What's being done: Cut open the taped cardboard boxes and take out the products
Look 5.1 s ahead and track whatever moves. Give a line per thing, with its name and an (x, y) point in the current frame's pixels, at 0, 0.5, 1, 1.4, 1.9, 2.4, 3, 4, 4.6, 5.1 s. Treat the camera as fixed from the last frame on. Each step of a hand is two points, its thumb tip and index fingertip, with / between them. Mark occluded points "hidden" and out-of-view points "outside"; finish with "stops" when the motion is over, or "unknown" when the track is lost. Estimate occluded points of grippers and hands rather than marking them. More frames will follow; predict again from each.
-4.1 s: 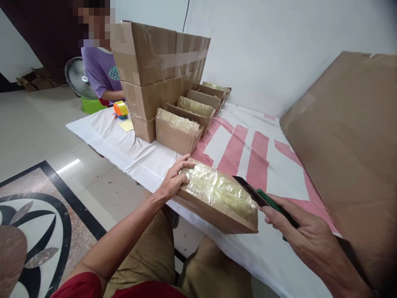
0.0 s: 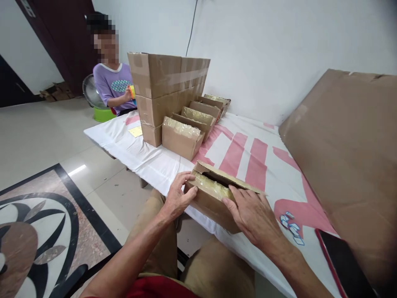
cardboard box with yellowish tape: (220, 196) (219, 201) (222, 201) (220, 204) (226, 200) (229, 202) (226, 198) stops
red snack pouch: hidden (215, 197) (215, 197) (215, 197) (210, 193) (226, 180) (193, 180) (251, 234) (267, 164) (216, 139)
left hand: (194, 189)/(194, 178) (176, 199)/(186, 184) (194, 202)/(206, 202) (194, 203)/(205, 203) (194, 202)/(205, 204) (195, 197)/(203, 195) (186, 173)/(183, 160) (212, 228)/(224, 191) (200, 165)/(189, 140) (179, 132)/(171, 126)
right hand: (225, 196)/(228, 187) (225, 225)/(223, 219) (234, 211)/(226, 202) (235, 187)/(230, 180) (213, 196)/(212, 202) (235, 176)/(230, 178) (230, 194)/(229, 175) (353, 263)/(264, 179) (285, 177)/(282, 160) (230, 147)/(234, 137)

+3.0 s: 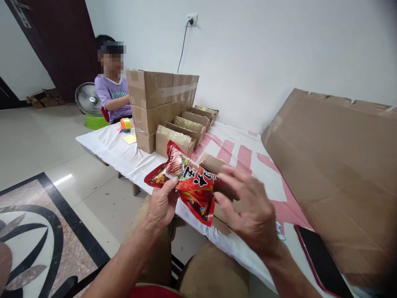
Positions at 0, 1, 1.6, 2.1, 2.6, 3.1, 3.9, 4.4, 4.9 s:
cardboard box with yellowish tape: (222, 195) (222, 195) (222, 195) (222, 195) (222, 195) (222, 195) (222, 195) (234, 188) (236, 190)
red snack pouch: (184, 180) (229, 218) (239, 163) (202, 145) (173, 138) (168, 157) stops
left hand: (178, 175)/(176, 164) (200, 221)/(211, 189) (190, 166)/(181, 146) (172, 139)/(165, 134) (160, 153)/(149, 140) (170, 163)/(164, 153) (174, 190)/(177, 172) (193, 185)/(187, 162) (192, 180)/(197, 164)
right hand: (215, 192)/(215, 175) (291, 228)/(241, 177) (253, 174)/(253, 161) (213, 151)/(217, 143) (179, 143)/(182, 142) unknown

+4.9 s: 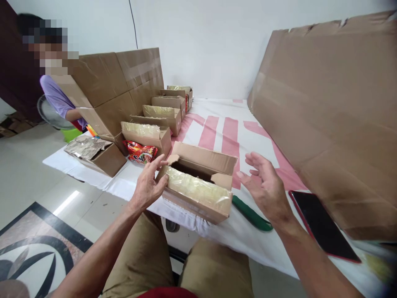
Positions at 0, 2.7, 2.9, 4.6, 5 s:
cardboard box with yellowish tape: (197, 184) (141, 158) (144, 155) (143, 152) (144, 152)
left hand: (164, 176)/(165, 156) (151, 170)/(129, 161) (153, 168)/(131, 158) stops
right hand: (236, 173)/(246, 153) (171, 172)/(172, 164) stops

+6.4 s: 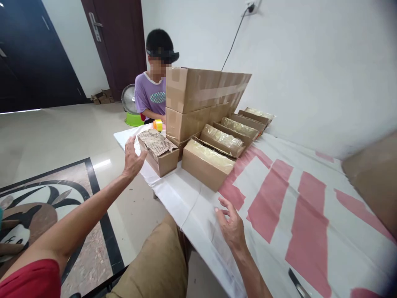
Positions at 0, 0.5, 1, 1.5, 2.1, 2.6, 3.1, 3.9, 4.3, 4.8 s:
green utility knife: (300, 287) (300, 287) (300, 287) outside outside (280, 265) (284, 267) (279, 262) (295, 276) (305, 285)
cardboard box with torn corrugated top: (158, 151) (157, 151) (232, 236) (288, 291) (272, 276) (257, 267) (261, 272) (256, 269) (260, 272) (262, 273)
left hand: (147, 151)/(136, 135) (140, 139)/(139, 141) (191, 221)/(190, 200) (228, 233)/(234, 215) (225, 223)/(238, 212) (222, 224)/(236, 207) (221, 224)/(234, 207) (219, 225)/(232, 206) (217, 228)/(234, 208) (217, 229)/(232, 207)
right hand: (216, 206)/(217, 197) (162, 169)/(169, 156) (264, 287)/(270, 259) outside outside (293, 275)/(281, 268) (294, 275)/(292, 277) (297, 279)/(290, 278) (314, 288)/(304, 287) outside/(314, 297)

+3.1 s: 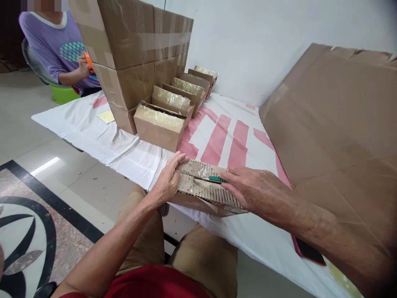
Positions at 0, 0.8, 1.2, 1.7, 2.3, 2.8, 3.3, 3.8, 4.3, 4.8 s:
green utility knife: (218, 180) (216, 178) (224, 182) (229, 185) (278, 212) (266, 231) stops
left hand: (177, 171)/(186, 154) (176, 172)/(185, 154) (175, 175)/(186, 155) (175, 175)/(185, 155) (177, 176)/(185, 166) (181, 187)/(187, 174) (181, 187)/(173, 167) (179, 192)/(175, 192) (180, 189)/(176, 190) (180, 191)/(178, 190)
right hand: (222, 181)/(221, 183) (224, 182)/(221, 185) (233, 184)/(229, 186) (238, 186)/(233, 188) (273, 213)/(265, 203) (259, 204)/(252, 197) (249, 201)/(248, 202) (258, 222)/(249, 218) (212, 179)/(208, 166) (214, 181)/(212, 176)

